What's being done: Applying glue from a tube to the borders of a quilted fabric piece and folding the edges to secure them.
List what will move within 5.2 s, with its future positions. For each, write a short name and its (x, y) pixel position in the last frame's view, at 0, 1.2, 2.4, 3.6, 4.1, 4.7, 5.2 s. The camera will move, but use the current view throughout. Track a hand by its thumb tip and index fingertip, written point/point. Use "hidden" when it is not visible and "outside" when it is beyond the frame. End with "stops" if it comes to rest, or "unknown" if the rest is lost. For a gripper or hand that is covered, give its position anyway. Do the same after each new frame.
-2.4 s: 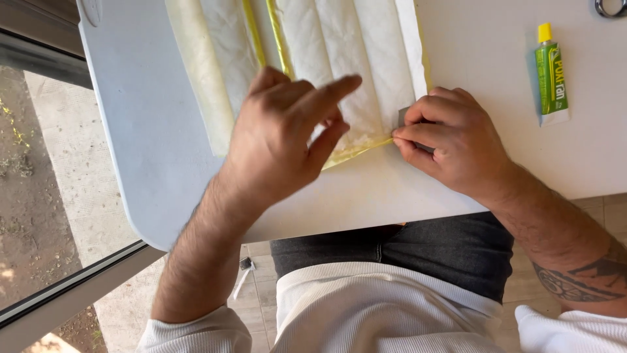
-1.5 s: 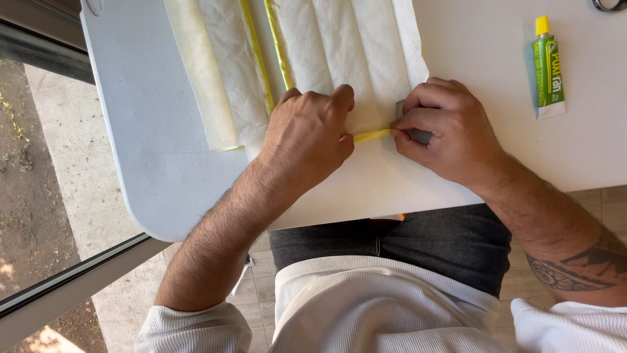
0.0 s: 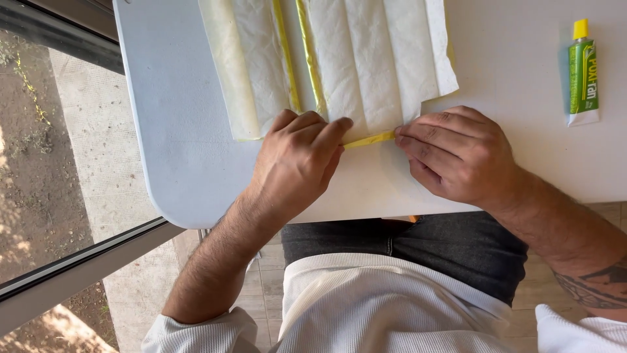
white quilted fabric with yellow trim: (335, 51) (329, 57) (325, 60) (323, 64) (300, 84) stops
left hand: (334, 136)/(342, 126) (308, 147)/(309, 142) (285, 165)/(278, 138) (263, 169)/(248, 165) (223, 188)/(228, 194) outside/(382, 279) outside/(390, 275)
right hand: (404, 144)/(396, 139) (405, 143)/(397, 140) (405, 139)/(396, 141) (419, 136)/(409, 133) (451, 160)/(463, 152) outside/(410, 206) outside/(451, 216)

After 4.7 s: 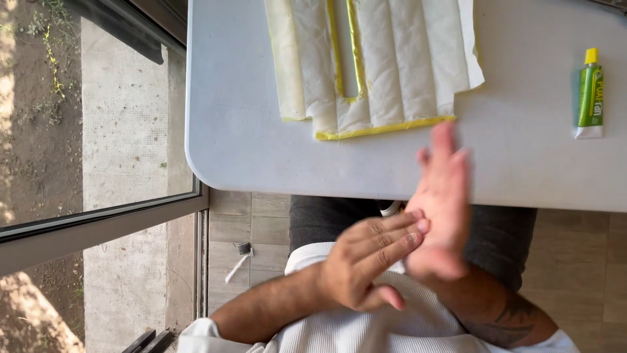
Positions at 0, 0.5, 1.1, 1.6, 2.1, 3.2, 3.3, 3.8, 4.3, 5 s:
white quilted fabric with yellow trim: (378, 51) (378, 51) (378, 51) (378, 51) (378, 51) (378, 51) (378, 51) (378, 51) (358, 63) (390, 68)
green glue tube: (590, 99) (590, 99) (590, 99) (590, 99) (590, 99) (590, 99) (590, 99) (590, 99) (598, 110) (605, 118)
small yellow tube cap: (592, 56) (592, 56) (592, 56) (592, 56) (592, 56) (592, 56) (592, 56) (592, 56) (587, 71) (603, 76)
left hand: (389, 298)/(416, 233) (423, 327)/(428, 223) (353, 224)/(361, 217) (335, 167)/(332, 147) (319, 160)/(321, 143) (280, 159)/(257, 149) (275, 161)/(255, 153) (363, 171)/(367, 174) (397, 108)/(421, 39) (311, 158)/(302, 159)
right hand: (452, 282)/(458, 157) (484, 303)/(496, 164) (357, 186)/(360, 162) (342, 173)/(342, 144) (397, 189)/(401, 166) (427, 195)/(438, 172) (430, 194)/(439, 174) (574, 123)/(603, 100) (584, 113)/(621, 86) (596, 120)/(620, 95)

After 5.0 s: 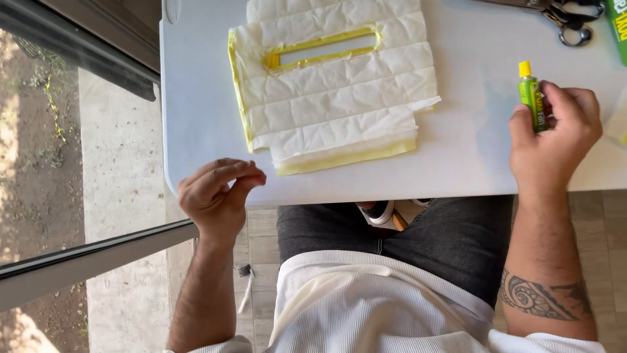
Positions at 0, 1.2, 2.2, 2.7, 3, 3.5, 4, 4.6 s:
white quilted fabric with yellow trim: (335, 78) (335, 78) (335, 78) (335, 78) (335, 78) (335, 78) (334, 84) (325, 97)
green glue tube: (532, 105) (532, 109) (532, 106) (522, 108) (519, 108) (519, 109) (431, 150) (457, 176)
small yellow tube cap: (525, 69) (529, 73) (531, 74) (511, 76) (507, 75) (508, 77) (422, 137) (434, 164)
left hand: (264, 168)/(254, 169) (262, 192)/(269, 184) (316, 200)/(309, 202) (273, 184)/(289, 209) (308, 204)/(297, 204) (270, 188)/(281, 191) (336, 185)/(323, 145) (392, 226)/(359, 171)
right hand: (526, 108)/(540, 84) (526, 115)/(533, 95) (521, 112)/(533, 88) (514, 112)/(517, 91) (510, 109)/(516, 89) (511, 109)/(514, 90) (411, 146)/(421, 143) (433, 172)/(442, 165)

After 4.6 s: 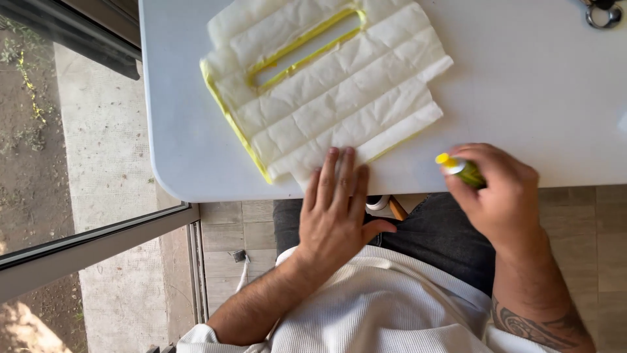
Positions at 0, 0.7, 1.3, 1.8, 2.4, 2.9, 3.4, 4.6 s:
green glue tube: (470, 174) (420, 227) (425, 222) (501, 199) (520, 167) (560, 136) (513, 82) (482, 60)
small yellow tube cap: (445, 160) (376, 239) (344, 205) hidden hidden hidden hidden hidden
left hand: (400, 227)/(364, 167) (374, 243)/(367, 236) (341, 198)/(340, 205) outside (422, 99)/(427, 91) (414, 139)/(431, 77) (407, 138)/(439, 81) (397, 153)/(442, 72)
right hand: (445, 168)/(455, 162) (421, 244)/(429, 207) (439, 231)/(434, 214) (514, 219)/(501, 207) (520, 201)/(534, 194) (573, 148)/(582, 136) (522, 75)/(533, 67) (480, 57)/(482, 57)

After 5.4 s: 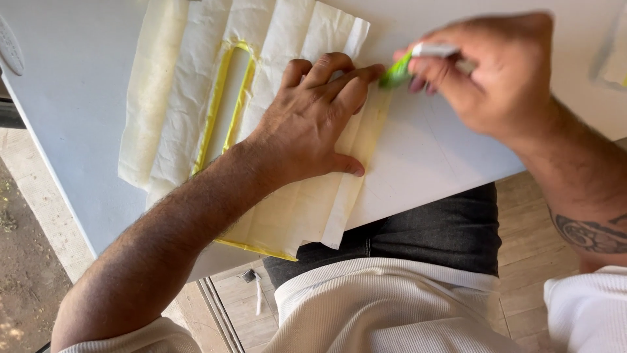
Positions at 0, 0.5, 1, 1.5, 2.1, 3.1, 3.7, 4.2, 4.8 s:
green glue tube: (405, 66) (401, 65) (406, 60) (409, 60) (399, 100) (406, 74) (422, 88) (405, 86) (392, 96)
left hand: (357, 179)/(373, 85) (357, 179)/(370, 85) (355, 180)/(359, 101) (355, 178)/(368, 84) (353, 177)/(363, 98) (355, 178)/(367, 94) (357, 177)/(364, 95) (347, 183)/(349, 141) (348, 203)/(349, 141)
right hand: (407, 60)/(408, 54) (404, 46)/(411, 49) (411, 42)/(412, 44) (413, 41)/(413, 45) (405, 84)/(406, 80) (406, 70)/(409, 68) (427, 73)/(432, 68) (409, 75)/(412, 73) (389, 100)/(390, 94)

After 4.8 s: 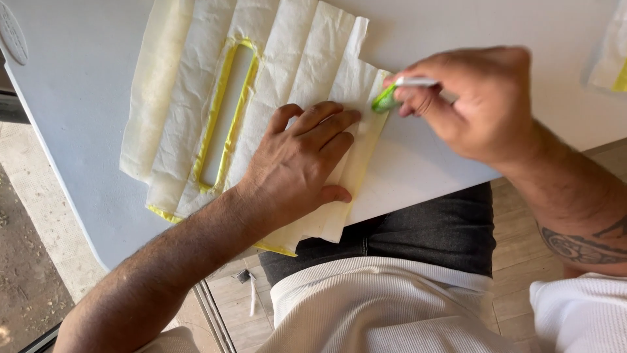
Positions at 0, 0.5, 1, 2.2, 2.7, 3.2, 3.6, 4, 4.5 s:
white quilted fabric with yellow trim: (257, 122) (256, 120) (251, 96) (254, 102) (253, 104) (254, 102) stops
green glue tube: (391, 94) (366, 143) (410, 81) (367, 111) (373, 102) (367, 124) (347, 194) (361, 170) (355, 187)
left hand: (345, 201)/(347, 139) (344, 202)/(344, 138) (346, 171)/(343, 94) (339, 190)/(346, 140) (340, 193)/(333, 138) (343, 205)/(335, 133) (343, 210)/(336, 131) stops
right hand: (388, 97)/(389, 92) (373, 140)/(370, 126) (414, 67)/(415, 63) (373, 98)/(372, 91) (377, 97)/(379, 95) (368, 130)/(365, 127) (359, 185)/(356, 180) (369, 178)/(367, 176) (366, 193)/(360, 178)

